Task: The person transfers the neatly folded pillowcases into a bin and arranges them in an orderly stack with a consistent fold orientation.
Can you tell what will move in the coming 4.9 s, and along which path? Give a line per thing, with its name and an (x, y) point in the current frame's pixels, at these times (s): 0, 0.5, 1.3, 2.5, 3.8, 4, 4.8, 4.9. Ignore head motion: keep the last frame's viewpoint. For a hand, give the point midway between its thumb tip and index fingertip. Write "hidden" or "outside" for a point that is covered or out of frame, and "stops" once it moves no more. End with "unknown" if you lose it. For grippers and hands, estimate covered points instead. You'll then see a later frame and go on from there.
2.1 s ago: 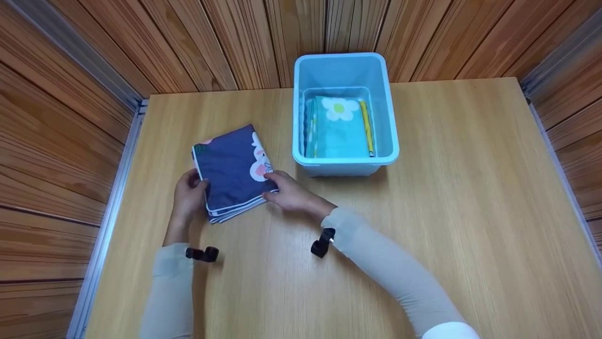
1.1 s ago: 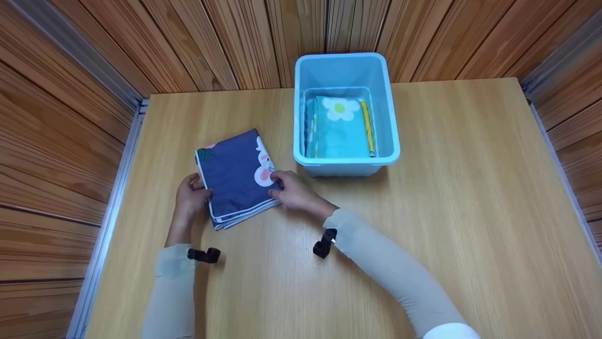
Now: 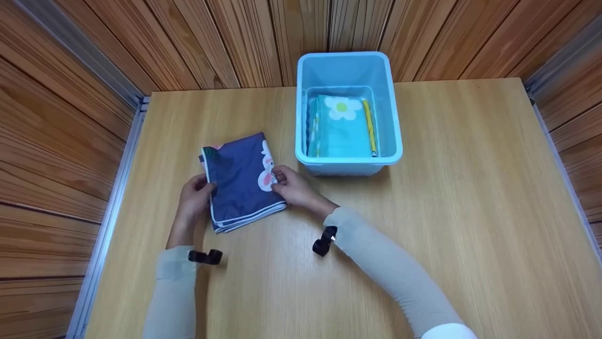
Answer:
left hand: (216, 179) (219, 174) (220, 170) (231, 176) (228, 173) stops

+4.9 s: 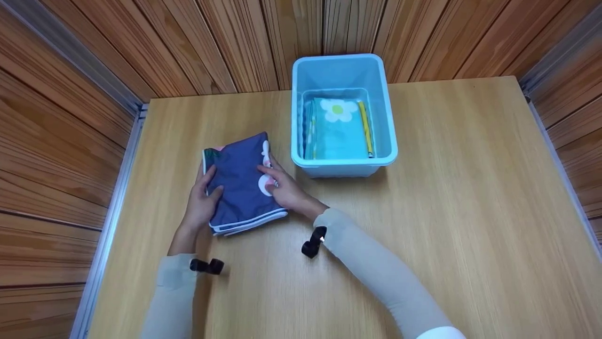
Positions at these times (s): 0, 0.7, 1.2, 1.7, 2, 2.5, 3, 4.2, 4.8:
folded navy pillowcase with bunny print: (241, 184) (237, 181) (233, 178) (231, 174) (230, 174) (228, 170) (227, 164) (226, 155) (227, 153)
left hand: (222, 174) (218, 170) (213, 169) (210, 165) (209, 163) (206, 158) (204, 152) (202, 142) (202, 140)

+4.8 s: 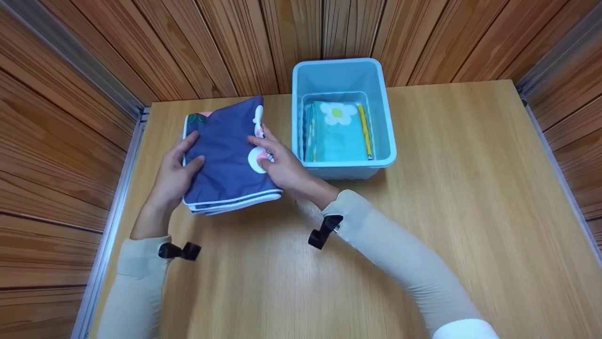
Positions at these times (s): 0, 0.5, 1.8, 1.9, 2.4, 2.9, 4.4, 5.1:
folded navy pillowcase with bunny print: (229, 155) (232, 153) (245, 144) (246, 143) (255, 140) (261, 136) (282, 125) (295, 121)
left hand: (204, 142) (207, 138) (220, 129) (221, 129) (229, 123) unknown
right hand: (256, 147) (260, 143) (273, 137) (275, 136) (283, 133) (289, 130) (311, 119) (325, 115)

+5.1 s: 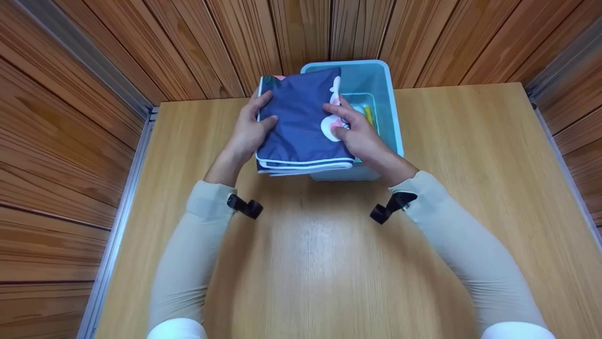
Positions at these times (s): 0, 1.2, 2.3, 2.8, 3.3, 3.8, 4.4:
folded navy pillowcase with bunny print: (303, 121) (326, 114) (340, 109) (345, 106) (350, 104) stops
left hand: (278, 102) (300, 92) (313, 88) (319, 85) (324, 84) stops
right hand: (332, 116) (354, 109) (370, 103) (376, 102) (381, 98) stops

